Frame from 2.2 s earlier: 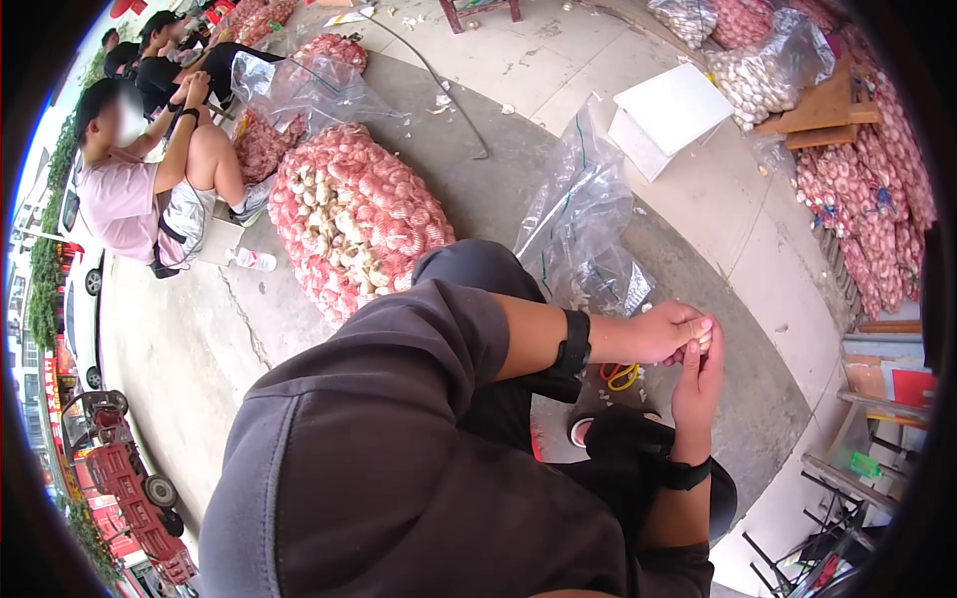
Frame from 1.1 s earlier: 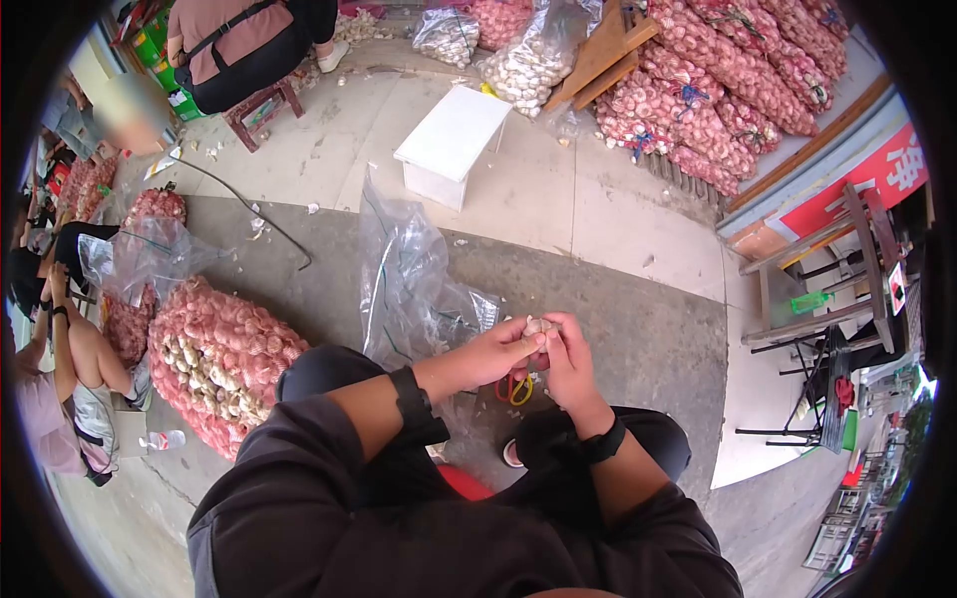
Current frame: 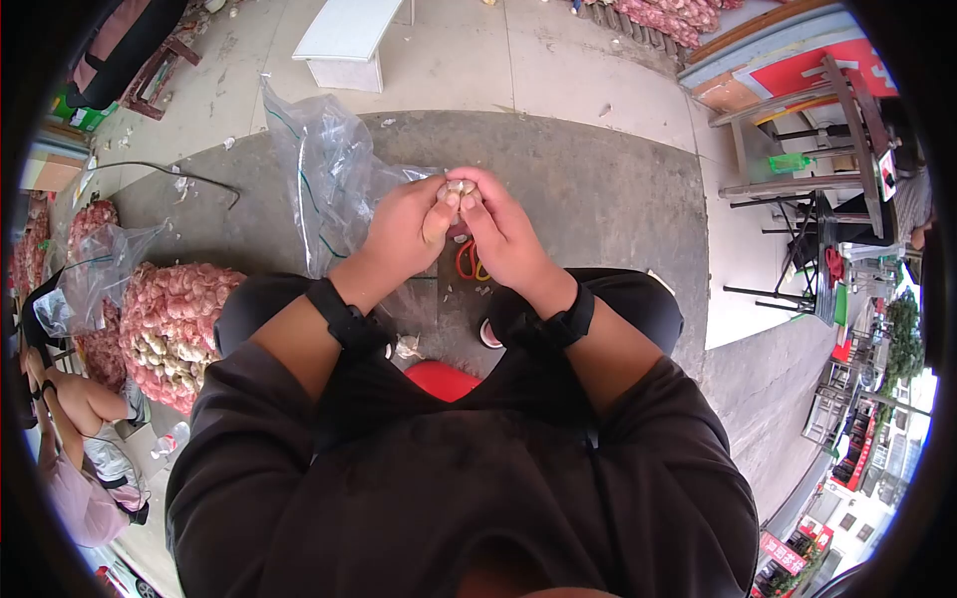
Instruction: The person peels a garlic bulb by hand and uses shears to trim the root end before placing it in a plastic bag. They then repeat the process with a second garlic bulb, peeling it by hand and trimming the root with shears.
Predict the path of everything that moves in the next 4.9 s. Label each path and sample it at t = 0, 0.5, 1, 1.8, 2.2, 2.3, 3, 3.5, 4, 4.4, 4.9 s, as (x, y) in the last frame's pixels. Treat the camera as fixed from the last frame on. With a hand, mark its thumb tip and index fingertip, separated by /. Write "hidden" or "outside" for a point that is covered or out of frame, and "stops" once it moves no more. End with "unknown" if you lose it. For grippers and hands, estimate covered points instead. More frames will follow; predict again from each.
left hand: (452, 188)/(452, 193) (461, 175)/(470, 175) (467, 202)/(478, 193) (455, 182)/(473, 174) (460, 203)/(476, 204) (455, 205)/(473, 202) (448, 207)/(470, 211) (433, 185)/(467, 161) (448, 179)/(462, 166) (443, 172)/(459, 170) (458, 180)/(459, 195)
right hand: (465, 202)/(450, 178) (467, 201)/(459, 164) (471, 212)/(472, 180) (464, 212)/(470, 166) (462, 222)/(461, 180) (458, 224)/(455, 184) (456, 226)/(451, 183) (453, 207)/(463, 164) (460, 207)/(467, 170) (465, 217)/(470, 173) (467, 218)/(466, 185)

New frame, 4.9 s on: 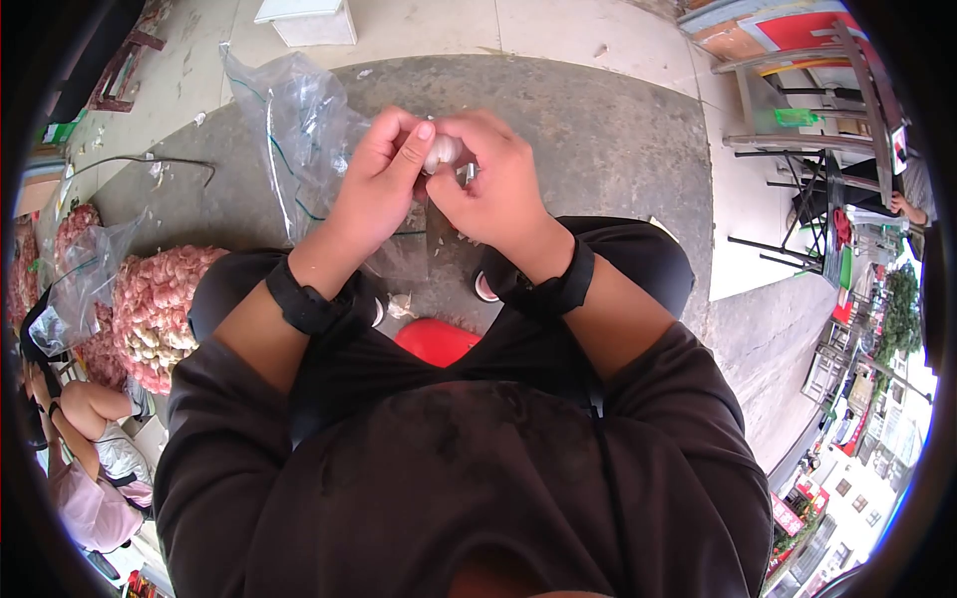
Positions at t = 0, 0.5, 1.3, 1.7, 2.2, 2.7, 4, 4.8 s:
white garlic bulb: (440, 151) (447, 159) (428, 132) (428, 135) (434, 145) (430, 150) (434, 168) (376, 125)
left hand: (427, 125)/(432, 142) (430, 136)/(439, 153) (427, 158)/(426, 108) (436, 158)/(431, 108) (446, 170)/(442, 124) (441, 162)/(442, 128) (414, 126)/(441, 145) (341, 95)/(395, 95)
right hand: (442, 168)/(437, 130) (441, 169)/(442, 150) (445, 152)/(443, 109) (456, 145)/(450, 115) (460, 145)/(464, 137) (455, 147)/(458, 143) (457, 141)/(455, 146) (447, 199)/(462, 191)

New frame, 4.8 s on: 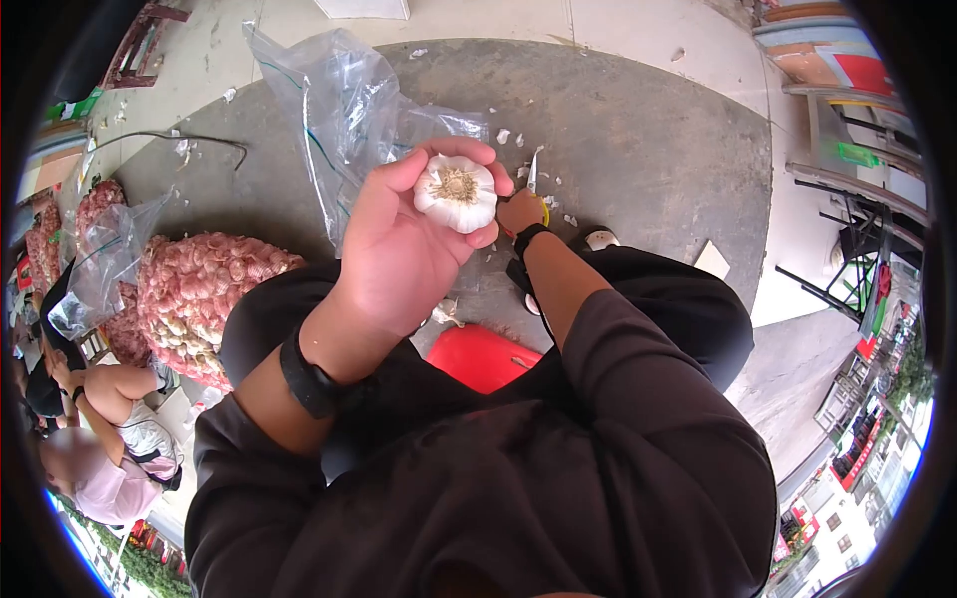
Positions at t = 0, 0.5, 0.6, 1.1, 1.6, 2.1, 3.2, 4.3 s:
white garlic bulb: (456, 191) (495, 156) (501, 158) (387, 90) (373, 162) (400, 162) (408, 168) (389, 151)
shears with orange and yellow handles: (531, 190) (531, 189) (534, 189) (544, 91) (460, 329) (488, 273) (480, 288) (471, 290)
left hand: (406, 140)/(485, 148) (446, 102)/(514, 129) (457, 102)/(517, 124) (314, 69)/(410, 45) (294, 171)/(399, 98) (306, 167)/(419, 90) (306, 185)/(401, 94) (313, 124)/(409, 122)
right hand: (505, 204)/(521, 196) (516, 213)/(539, 204) (517, 212)/(539, 199) (493, 145)/(560, 59) (456, 300)/(509, 168) (469, 259)/(503, 152) (482, 251)/(495, 195) (474, 240)/(477, 180)

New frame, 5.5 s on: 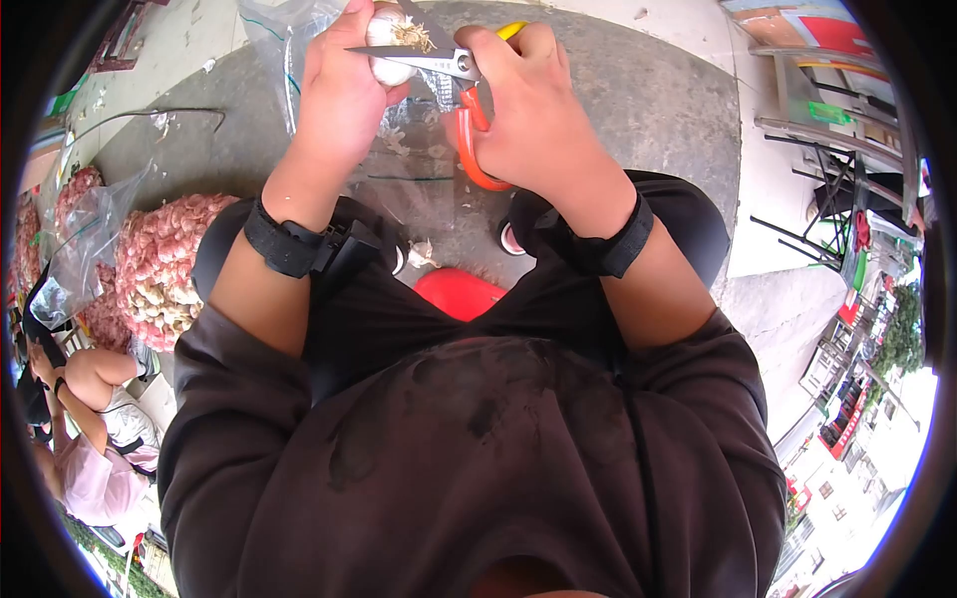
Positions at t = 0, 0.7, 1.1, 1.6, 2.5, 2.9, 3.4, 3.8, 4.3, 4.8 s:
white garlic bulb: (393, 48) (395, 53) (385, 46) (386, 46) (383, 46) (400, 59) (384, 54) (378, 55) (372, 22) (313, 19)
shears with orange and yellow handles: (467, 76) (465, 81) (458, 71) (448, 73) (454, 74) (465, 64) (461, 80) (460, 73) (518, 43) (462, 130)
left hand: (338, 10)/(390, 27) (352, 12)/(396, 49) outside/(396, 22) (321, 6)/(408, 12) (342, 10)/(404, 28) (347, 6)/(415, 28) (322, 4)/(387, 34) (322, 3)/(381, 24) outside outside
right hand: (462, 111)/(461, 45) (468, 109)/(469, 77) (454, 94)/(454, 53) (439, 102)/(441, 57) (458, 90)/(454, 62) (440, 101)/(454, 32) (453, 115)/(448, 61) (459, 91)/(455, 53) (461, 82)/(492, 14) (440, 194)/(420, 100)

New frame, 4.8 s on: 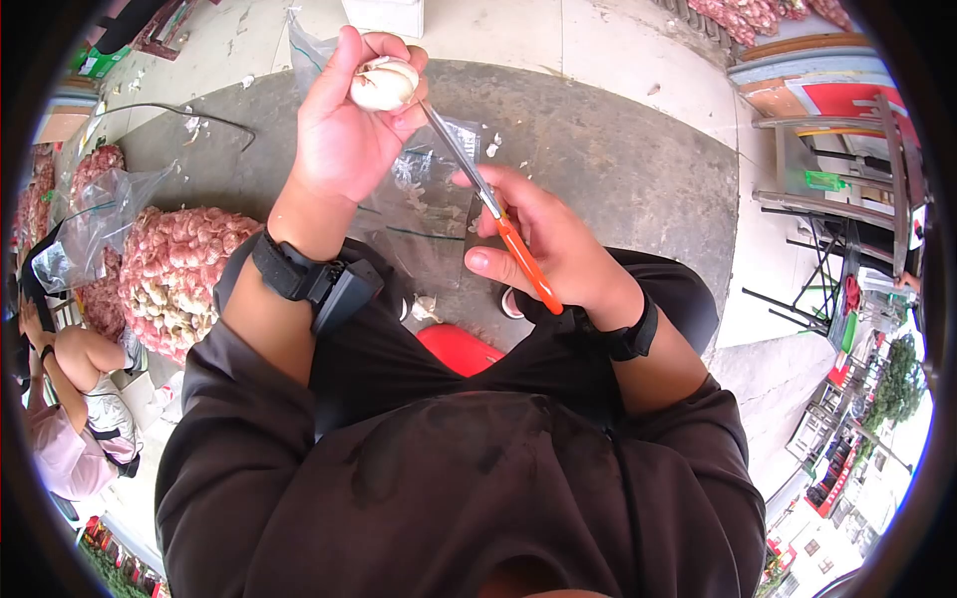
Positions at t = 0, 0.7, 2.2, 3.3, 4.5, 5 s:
white garlic bulb: (384, 85) (404, 96) (396, 101) (391, 104) (426, 106) (494, 150)
shears with orange and yellow handles: (495, 209) (496, 220) (488, 216) (489, 216) (540, 153) (551, 153)
left hand: (343, 34)/(396, 52) (363, 35)/(421, 65) (356, 49)/(404, 72) (367, 66)/(399, 72) (375, 55)/(437, 82) (456, 96)/(494, 126)
right hand: (469, 263)/(462, 176) (466, 259)/(462, 192) (459, 251)/(479, 198) (462, 248)/(481, 190) (488, 178)/(525, 128) (510, 176)/(528, 131)

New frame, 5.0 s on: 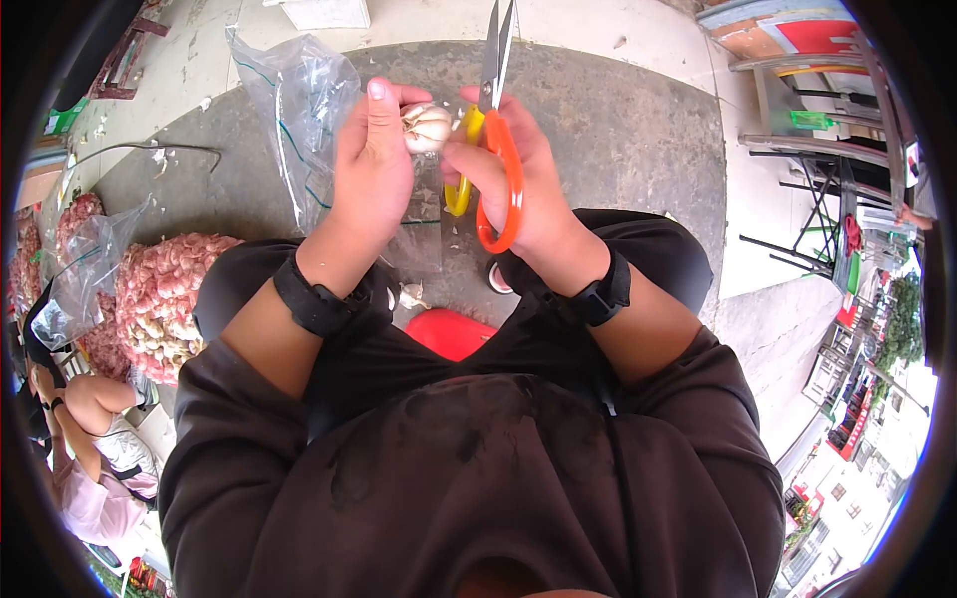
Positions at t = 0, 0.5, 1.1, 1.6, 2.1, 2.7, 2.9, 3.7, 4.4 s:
white garlic bulb: (425, 127) (413, 124) (358, 99) (354, 95) (360, 101) (331, 88) (365, 93) (427, 130) (426, 138)
shears with orange and yellow handles: (489, 118) (516, 101) (503, 137) (482, 157) (484, 163) (510, 147) (509, 96) (503, 112) (497, 112)
left hand: (369, 81)/(424, 102) (462, 126)/(441, 105) (402, 116)/(373, 58) (378, 115)/(374, 66) (374, 129)/(379, 74) (356, 121)/(336, 53) (382, 118)/(374, 53) (429, 145)/(437, 97) (437, 141)/(433, 109)
right hand: (444, 151)/(462, 100) (475, 136)/(489, 87) (487, 181)/(483, 102) (474, 208)/(470, 132) (475, 214)/(465, 139) (497, 189)/(494, 127) (446, 139)/(479, 83) (447, 150)/(469, 103) (444, 153)/(467, 104)

